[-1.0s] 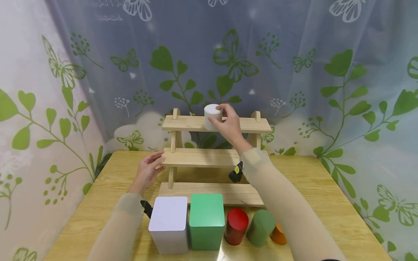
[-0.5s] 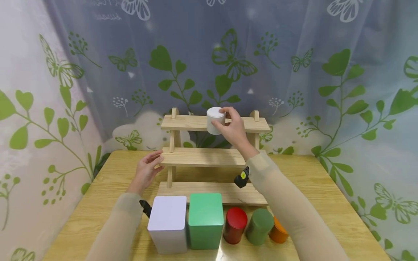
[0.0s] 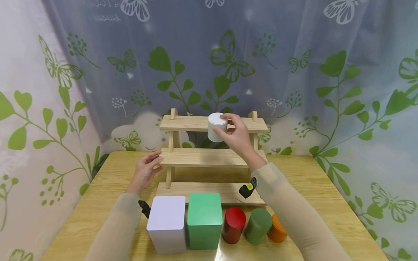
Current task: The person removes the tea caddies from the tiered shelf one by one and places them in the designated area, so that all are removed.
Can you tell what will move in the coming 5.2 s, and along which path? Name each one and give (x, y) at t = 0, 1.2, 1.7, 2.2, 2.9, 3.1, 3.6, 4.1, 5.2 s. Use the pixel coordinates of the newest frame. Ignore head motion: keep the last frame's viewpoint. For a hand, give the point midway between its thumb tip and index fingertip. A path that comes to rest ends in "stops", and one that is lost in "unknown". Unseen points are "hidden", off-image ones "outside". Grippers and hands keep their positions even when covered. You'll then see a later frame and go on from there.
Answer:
white round tea caddy: (217, 127) (225, 150) (236, 160) (251, 167) (273, 177) (279, 181) (295, 190) (306, 202) (305, 224)
right hand: (218, 123) (226, 148) (237, 158) (252, 166) (272, 175) (279, 179) (295, 189) (304, 201) (302, 220)

